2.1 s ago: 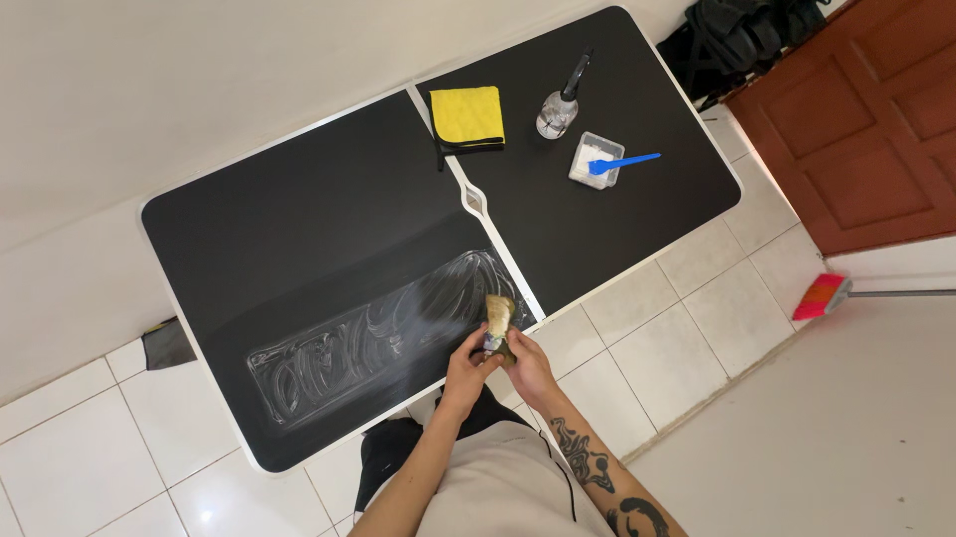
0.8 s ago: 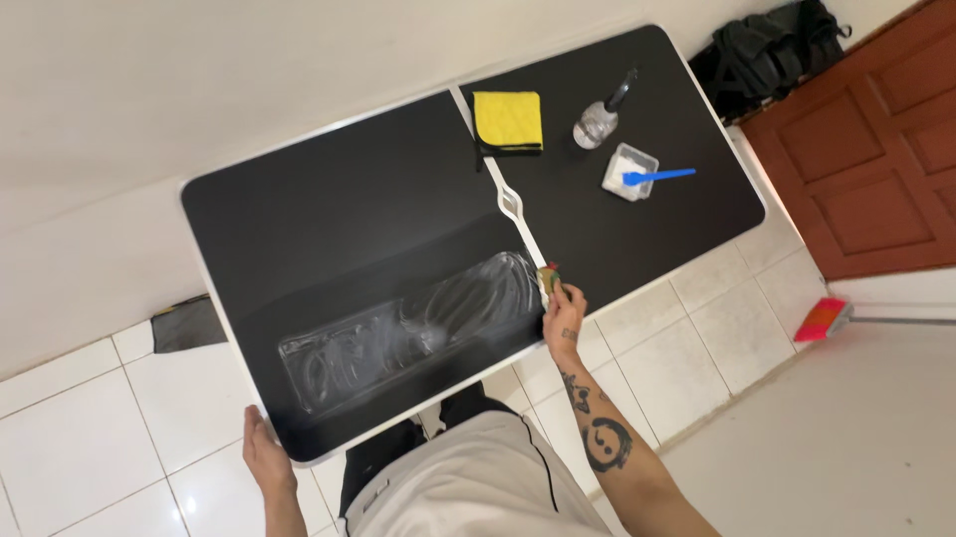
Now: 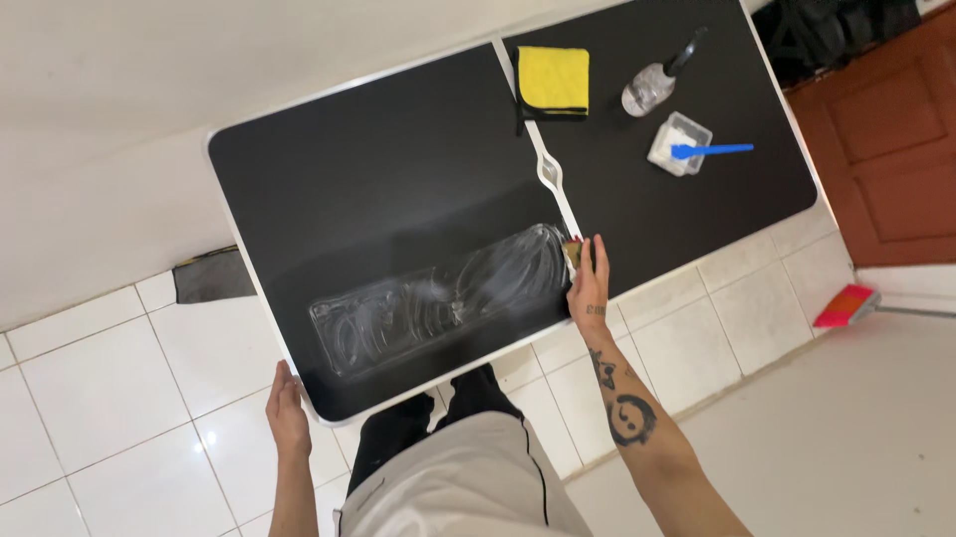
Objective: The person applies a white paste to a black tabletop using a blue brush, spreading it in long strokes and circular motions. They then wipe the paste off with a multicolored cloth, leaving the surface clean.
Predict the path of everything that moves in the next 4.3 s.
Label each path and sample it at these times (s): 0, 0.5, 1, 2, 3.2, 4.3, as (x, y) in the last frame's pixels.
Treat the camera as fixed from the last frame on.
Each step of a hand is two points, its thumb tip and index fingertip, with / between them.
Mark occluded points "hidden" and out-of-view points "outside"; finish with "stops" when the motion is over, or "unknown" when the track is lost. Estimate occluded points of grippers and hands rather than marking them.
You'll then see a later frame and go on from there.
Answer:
multicolored cloth: (574, 254) (554, 257) (440, 288) (310, 337) (392, 315) (518, 224)
left hand: (288, 382)/(282, 361) (279, 379)/(276, 356) (268, 375)/(268, 350) (275, 368)/(274, 343) (270, 365)/(275, 343) (269, 367)/(265, 341)
right hand: (581, 272)/(585, 239) (557, 277)/(565, 242) (446, 312)/(448, 273) (323, 379)/(310, 317) (401, 329)/(408, 300) (520, 251)/(532, 215)

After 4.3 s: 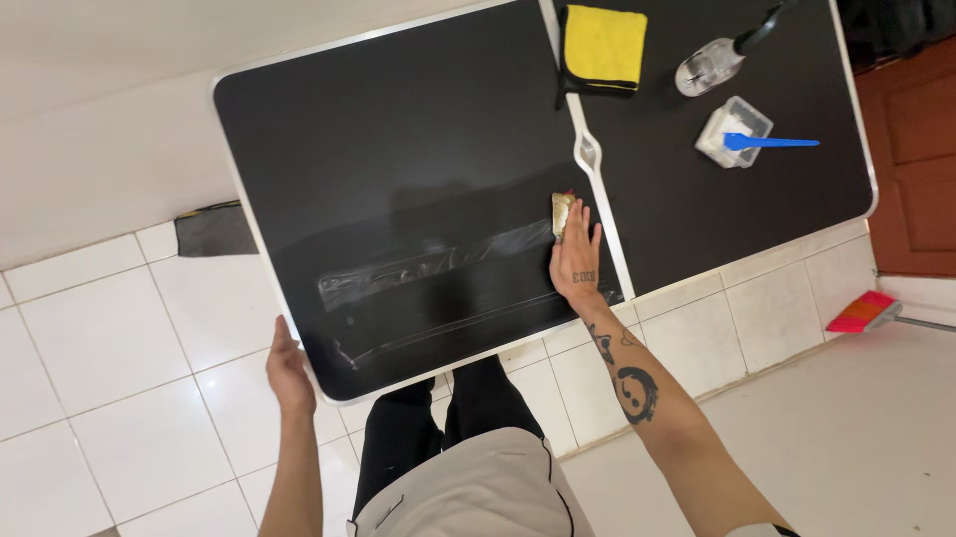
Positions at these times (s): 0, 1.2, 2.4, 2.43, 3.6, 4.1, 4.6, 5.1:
multicolored cloth: (562, 213) (309, 311) (630, 273) (628, 273) (349, 365) (582, 237) (609, 238) (494, 266)
left hand: (286, 347)/(282, 317) (276, 344)/(284, 313) (290, 344)/(293, 323) (291, 344)/(294, 324) (296, 355)/(296, 321) (301, 361)/(296, 327) (299, 368)/(293, 336) (292, 371)/(287, 336)
right hand: (560, 243)/(578, 205) (344, 331)/(307, 296) (629, 295)/(648, 265) (625, 297)/(645, 265) (368, 386)/(366, 345) (584, 264)/(591, 239) (612, 258)/(625, 225) (503, 292)/(512, 253)

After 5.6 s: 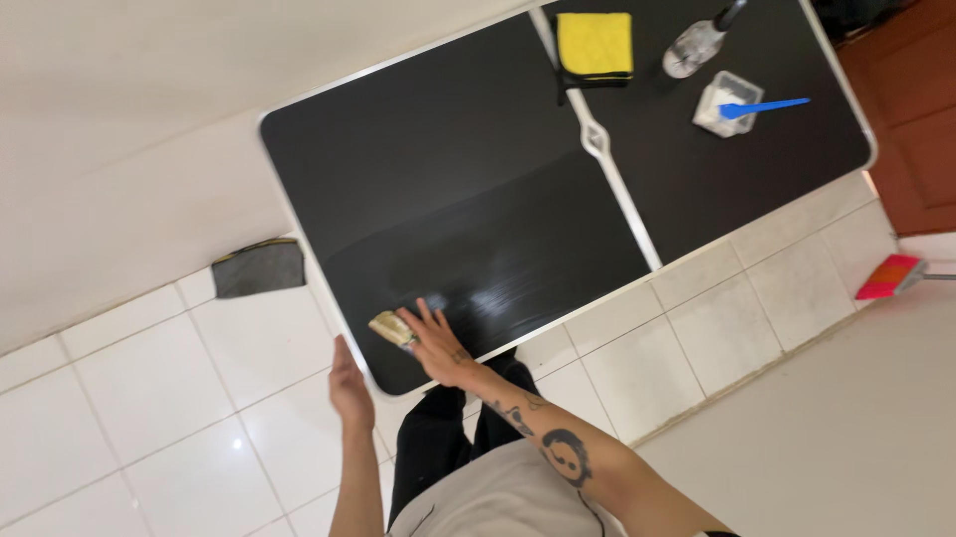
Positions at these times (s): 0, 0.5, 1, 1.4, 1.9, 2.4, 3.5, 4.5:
multicolored cloth: (393, 328) (434, 319) (567, 294) (645, 244) (659, 204) (654, 181) outside outside
left hand: (347, 368)/(338, 337) (423, 347)/(435, 316) (547, 310)/(558, 284) (630, 261)/(625, 248) (638, 213)/(610, 185) (650, 205)/(619, 181) (849, 74)/(822, 16) outside
right hand: (416, 341)/(405, 307) (451, 348)/(457, 288) (589, 283)/(563, 274) (657, 225)/(649, 225) (716, 209)/(678, 182) (673, 182)/(661, 179) outside outside

